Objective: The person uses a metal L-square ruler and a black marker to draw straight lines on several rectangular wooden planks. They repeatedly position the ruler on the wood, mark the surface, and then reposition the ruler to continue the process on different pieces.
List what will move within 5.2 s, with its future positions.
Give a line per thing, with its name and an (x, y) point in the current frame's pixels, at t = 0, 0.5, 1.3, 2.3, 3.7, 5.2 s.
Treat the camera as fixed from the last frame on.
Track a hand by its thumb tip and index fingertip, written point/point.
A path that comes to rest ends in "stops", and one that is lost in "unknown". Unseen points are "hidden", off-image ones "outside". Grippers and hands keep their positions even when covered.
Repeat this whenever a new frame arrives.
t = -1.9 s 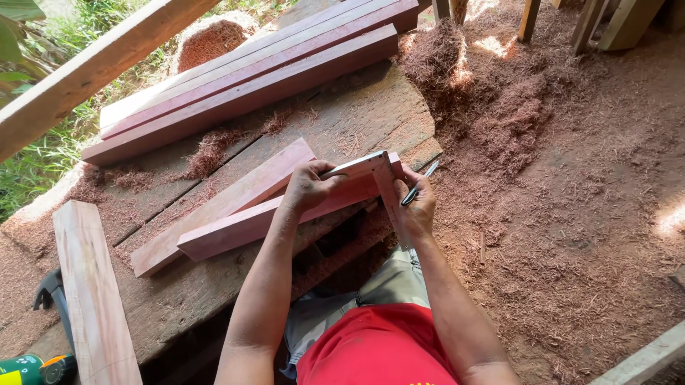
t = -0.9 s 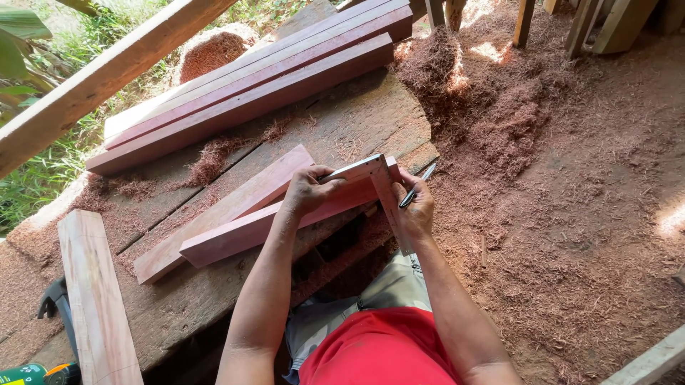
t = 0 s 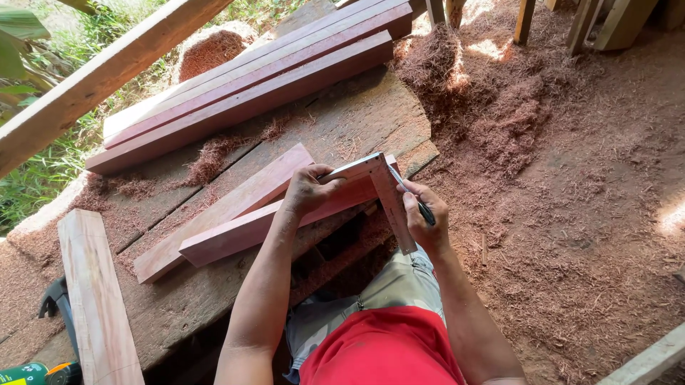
metal L-square ruler: (389, 195) (388, 194) (404, 179) (543, 218) (410, 258) (345, 174)
black marker pen: (414, 198) (421, 189) (432, 237) (541, 245) (505, 230) (389, 226)
short reddish-pink wooden plank: (280, 219) (281, 218) (279, 218) (277, 220) (272, 232) (295, 228)
left hand: (342, 182)/(340, 179) (342, 181)/(341, 178) (345, 181)/(324, 152) (337, 202)/(328, 201) (329, 292)/(345, 277) (354, 234)/(357, 200)
right hand: (409, 195)/(404, 183) (416, 187)/(411, 177) (412, 229)/(417, 226) (517, 224)/(536, 206) (484, 228)/(485, 219) (372, 215)/(368, 205)

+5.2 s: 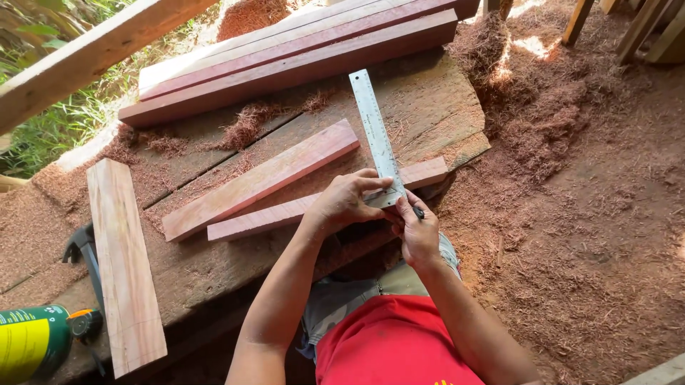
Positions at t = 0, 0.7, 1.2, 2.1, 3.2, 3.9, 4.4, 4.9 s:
metal L-square ruler: (381, 153) (382, 153) (382, 152) (381, 151) (406, 143) (408, 147) (409, 147) (411, 143)
black marker pen: (417, 212) (418, 212) (418, 212) (433, 188) (434, 215) (431, 218) (432, 217) (476, 156)
left hand: (387, 215)/(393, 180) (388, 218)/(394, 180) (388, 218)/(394, 180) (379, 215)/(395, 185) (408, 206)/(418, 176) (413, 210)/(421, 175) (414, 210)/(422, 174) (411, 205)/(422, 171)
right hand: (402, 198)/(397, 188) (402, 199)/(398, 189) (403, 199)/(398, 189) (423, 186)/(424, 195) (426, 193)/(419, 181) (423, 195)/(416, 183) (424, 194)/(416, 182) (486, 151)/(465, 150)

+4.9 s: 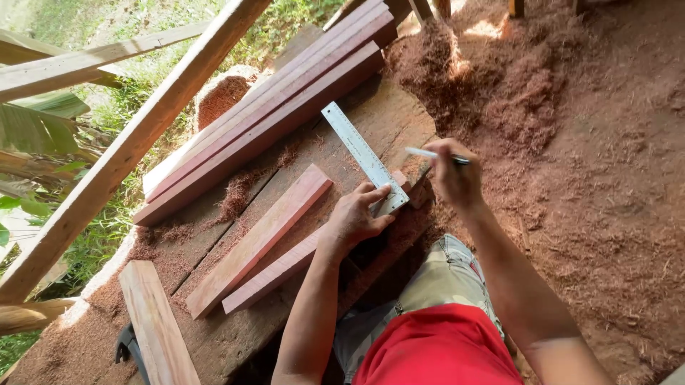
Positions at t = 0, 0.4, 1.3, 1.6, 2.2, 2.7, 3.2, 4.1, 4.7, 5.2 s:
metal L-square ruler: (371, 165) (370, 162) (370, 165) (372, 157) (527, 154) (530, 163) (530, 161) (475, 165) (449, 169) (377, 194)
black marker pen: (438, 156) (413, 179) (449, 187) (417, 202) (579, 215) (581, 227) (579, 233) (526, 238) (499, 253) (426, 249)
short reddish-pink wooden plank: (314, 245) (314, 241) (309, 247) (307, 241) (315, 239) (320, 251) (309, 259) (328, 259) (318, 259) (319, 245)
left hand: (391, 220)/(391, 186) (392, 223)/(393, 190) (389, 222)/(389, 189) (388, 219)/(386, 184) (315, 240)/(288, 237) (322, 257)/(303, 258) (315, 266)/(294, 269) (345, 270)/(317, 275) (332, 277)/(297, 267) (378, 260)/(343, 207)
right hand: (442, 149)/(428, 153) (392, 175)/(405, 181) (426, 180)/(434, 195) (403, 191)/(402, 204) (563, 188)/(555, 194) (564, 197)/(562, 206) (565, 199)/(564, 208) (509, 213)/(506, 209) (485, 222)/(481, 224) (407, 232)/(401, 227)

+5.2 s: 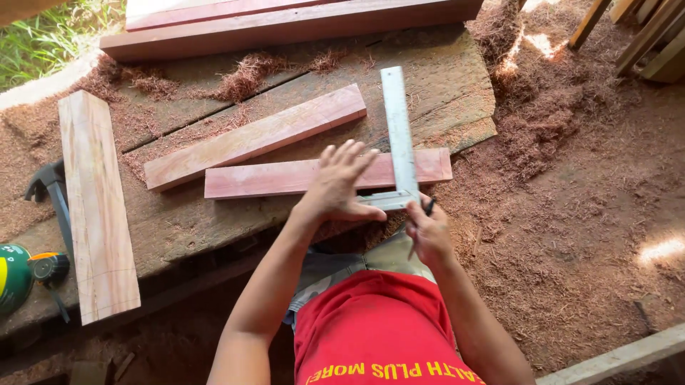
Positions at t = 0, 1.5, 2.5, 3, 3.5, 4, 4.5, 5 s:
metal L-square ruler: (402, 153) (394, 139) (395, 137) (395, 142) stops
black marker pen: (422, 225) (411, 217) (431, 210) (442, 166) (439, 192) (434, 186) (436, 180) (435, 178)
left hand: (379, 216)/(371, 149) (380, 209)/(396, 161) (379, 207)/(396, 161) (379, 208)/(397, 165) stops
right hand: (413, 202)/(407, 195) (404, 192)/(398, 182) (424, 193)/(413, 187) (438, 151)/(430, 156) (436, 173)/(435, 191) (424, 171)/(423, 177) (423, 167)/(423, 169) (428, 168)/(430, 185)

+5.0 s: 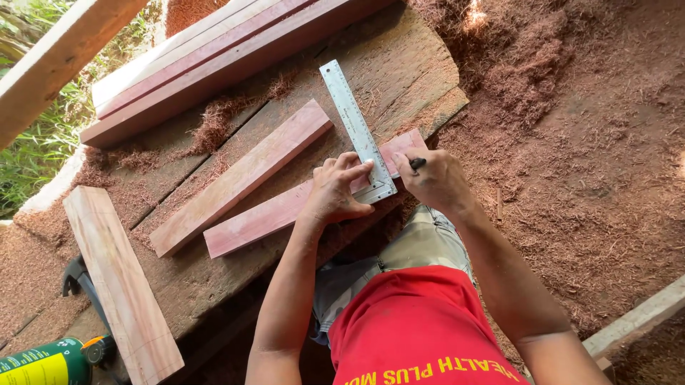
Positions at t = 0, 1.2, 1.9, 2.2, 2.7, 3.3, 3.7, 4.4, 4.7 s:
metal L-square ruler: (363, 143) (519, 145) (501, 164) (499, 159) (544, 151) (530, 159) (525, 162) (527, 158) (530, 165)
black marker pen: (413, 165) (552, 200) (539, 229) (512, 234) (550, 226) (539, 234) (539, 233) (537, 232) (543, 236)
short reddish-pink wooden plank: (316, 196) (324, 191) (311, 199) (304, 206) (305, 196) (295, 198) (297, 198) (290, 184) (284, 190)
left hand: (367, 210)/(372, 164) (338, 215)/(311, 169) (327, 211)/(304, 179) (338, 213)/(311, 174) (333, 217)/(310, 173) (320, 216)/(311, 176) (322, 215)/(314, 175) (319, 181)/(296, 161) (318, 189)/(298, 170)
right hand: (402, 158)/(411, 173) (527, 193)/(522, 196) (521, 211)/(514, 201) (501, 211)/(498, 201) (541, 201)/(537, 197) (532, 204)/(528, 199) (530, 205)/(526, 199) (528, 204)/(523, 199) (534, 209)/(529, 202)

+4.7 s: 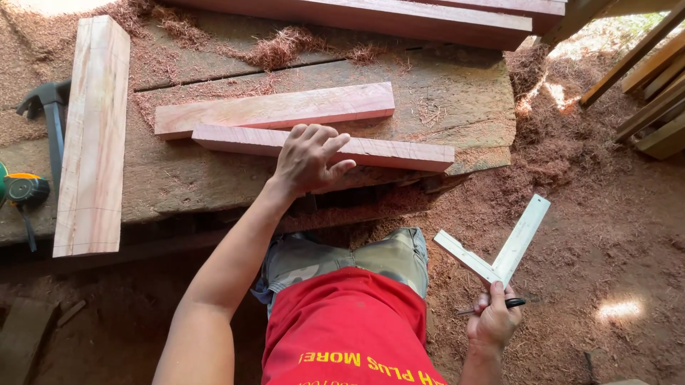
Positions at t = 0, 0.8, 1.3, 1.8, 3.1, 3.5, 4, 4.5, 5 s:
metal L-square ruler: (516, 247) (497, 234) (503, 225) (509, 236) (475, 188) (531, 229) (427, 196) (401, 184) (406, 185)
black marker pen: (496, 307) (490, 292) (487, 283) (487, 299) (466, 278) (531, 298) (466, 188) (476, 176) (458, 181)
short reddish-pink wooden plank: (323, 148) (330, 148) (325, 26) (322, 145) (325, 178) (331, 173) (323, 164) (334, 160) (336, 161)
left hand: (355, 165)/(345, 138) (385, 167)/(385, 135) (305, 51)/(291, 33) (254, 160)/(262, 179) (353, 195)/(344, 166) (371, 184)/(360, 159) (362, 186)/(367, 139) (368, 153)/(364, 146) (371, 156)/(366, 153)
right hand: (501, 282)/(498, 275) (485, 262)/(484, 257) (487, 259)/(484, 259) (487, 276)/(485, 268) (463, 258)/(464, 244) (516, 266)/(525, 259) (451, 179)/(454, 176) (450, 165)/(463, 152) (420, 181)/(476, 159)

